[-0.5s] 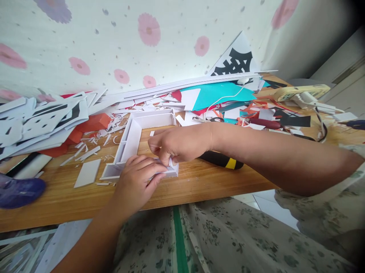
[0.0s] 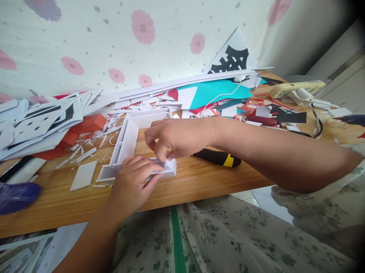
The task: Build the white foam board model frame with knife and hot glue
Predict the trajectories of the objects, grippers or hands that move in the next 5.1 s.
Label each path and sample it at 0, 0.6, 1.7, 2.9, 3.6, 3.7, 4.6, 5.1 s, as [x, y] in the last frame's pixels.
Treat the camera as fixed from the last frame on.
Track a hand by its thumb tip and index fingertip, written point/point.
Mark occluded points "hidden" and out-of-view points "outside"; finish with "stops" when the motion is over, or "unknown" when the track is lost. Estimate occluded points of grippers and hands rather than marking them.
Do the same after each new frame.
left hand: [161, 171]/[162, 172] [160, 172]/[163, 173] [158, 173]/[162, 174] [156, 175]/[162, 175] [159, 173]/[162, 170] [161, 172]/[163, 171] [163, 172]/[168, 177] [163, 169]/[169, 176]
right hand: [169, 155]/[169, 166] [167, 156]/[170, 163] [169, 160]/[169, 164] [167, 164]/[169, 168] [184, 163]/[174, 163] [187, 170]/[179, 171] [176, 166]/[175, 171] [176, 165]/[176, 172]

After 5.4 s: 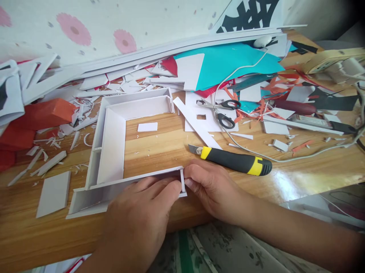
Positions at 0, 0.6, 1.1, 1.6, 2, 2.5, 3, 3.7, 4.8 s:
white foam board frame: [111, 146] [116, 145] [113, 149] [112, 150] [107, 151] [99, 148] [100, 148] [102, 148] hidden
small white foam end piece: [182, 180] [182, 179] [182, 177] [183, 177] [183, 176] [183, 179] [182, 178] [182, 175] outside
left hand: [169, 195]/[177, 198] [168, 193]/[170, 192] [172, 191]/[173, 191] [170, 190]/[174, 195] [169, 190]/[171, 198] [159, 176]/[166, 166] [158, 172]/[171, 171] [179, 191]/[177, 168] [174, 266]/[189, 254]
right hand: [186, 181]/[190, 191] [195, 179]/[187, 185] [196, 180]/[188, 180] [183, 194]/[180, 162] [183, 190]/[185, 169] [182, 196]/[176, 179] [183, 191]/[173, 181] [187, 189]/[187, 176] unknown

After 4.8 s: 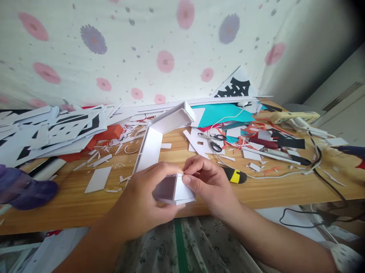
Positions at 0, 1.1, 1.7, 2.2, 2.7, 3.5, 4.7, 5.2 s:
white foam board frame: [151, 148] [153, 160] [152, 159] [153, 160] [154, 162] [133, 142] [128, 122] [129, 127]
small white foam end piece: [182, 189] [187, 202] [180, 199] [181, 201] [181, 209] hidden hidden hidden
left hand: [175, 196]/[183, 177] [177, 209]/[187, 193] [173, 207]/[178, 188] [180, 209]/[182, 190] [179, 213]/[186, 199] [179, 194]/[193, 181] [128, 131]/[127, 123] [121, 134]/[130, 119]
right hand: [183, 180]/[188, 180] [183, 189]/[193, 187] [187, 197]/[187, 187] [190, 214]/[172, 211] [187, 220]/[182, 227] [176, 196]/[176, 170] [188, 126]/[197, 114] [179, 129]/[187, 107]

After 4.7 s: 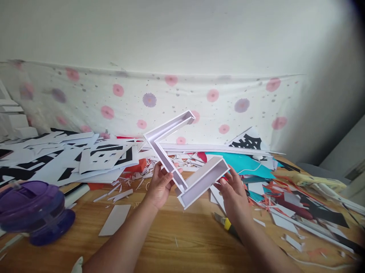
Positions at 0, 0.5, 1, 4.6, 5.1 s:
white foam board frame: [170, 163] [172, 168] [165, 169] hidden [168, 166]
left hand: [173, 172]/[167, 162] [171, 176]/[173, 161] [177, 179]/[171, 160] unknown
right hand: [223, 176]/[227, 164] [212, 177]/[220, 159] [190, 184]/[186, 181] [193, 196]/[192, 176] [180, 205]/[193, 170]

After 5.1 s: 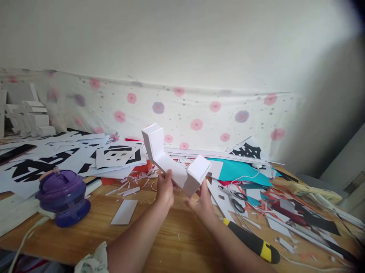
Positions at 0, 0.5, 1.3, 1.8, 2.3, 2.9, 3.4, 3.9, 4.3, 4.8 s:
white foam board frame: [174, 167] [189, 169] [206, 169] [204, 182] [194, 174] [229, 160] [184, 207] [180, 231] [187, 218] [197, 217]
left hand: [171, 168]/[172, 168] [174, 167]/[174, 165] [162, 168]/[173, 163] [176, 174]/[175, 167] [176, 170]/[174, 165] [188, 182]/[189, 177] unknown
right hand: [184, 200]/[196, 171] [215, 175]/[210, 173] [233, 170]/[227, 170] [231, 167]/[225, 161] [230, 179]/[231, 163] [216, 175]/[225, 162] [204, 247]/[207, 206] [197, 247]/[188, 216] [202, 218]/[191, 205] [242, 233]/[238, 212]

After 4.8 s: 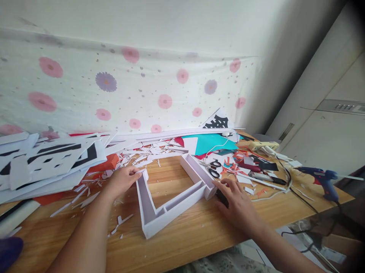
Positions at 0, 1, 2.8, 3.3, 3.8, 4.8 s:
white foam board frame: [177, 202] [142, 222] stops
white sheet with black printed marks: [46, 164] [46, 164] [54, 171] [52, 174] [119, 138] hidden
right hand: [219, 197]/[214, 181] [176, 153]/[176, 150] [43, 178]/[56, 161] [44, 181]/[47, 171] [137, 143]/[137, 134] [88, 166]/[78, 167]

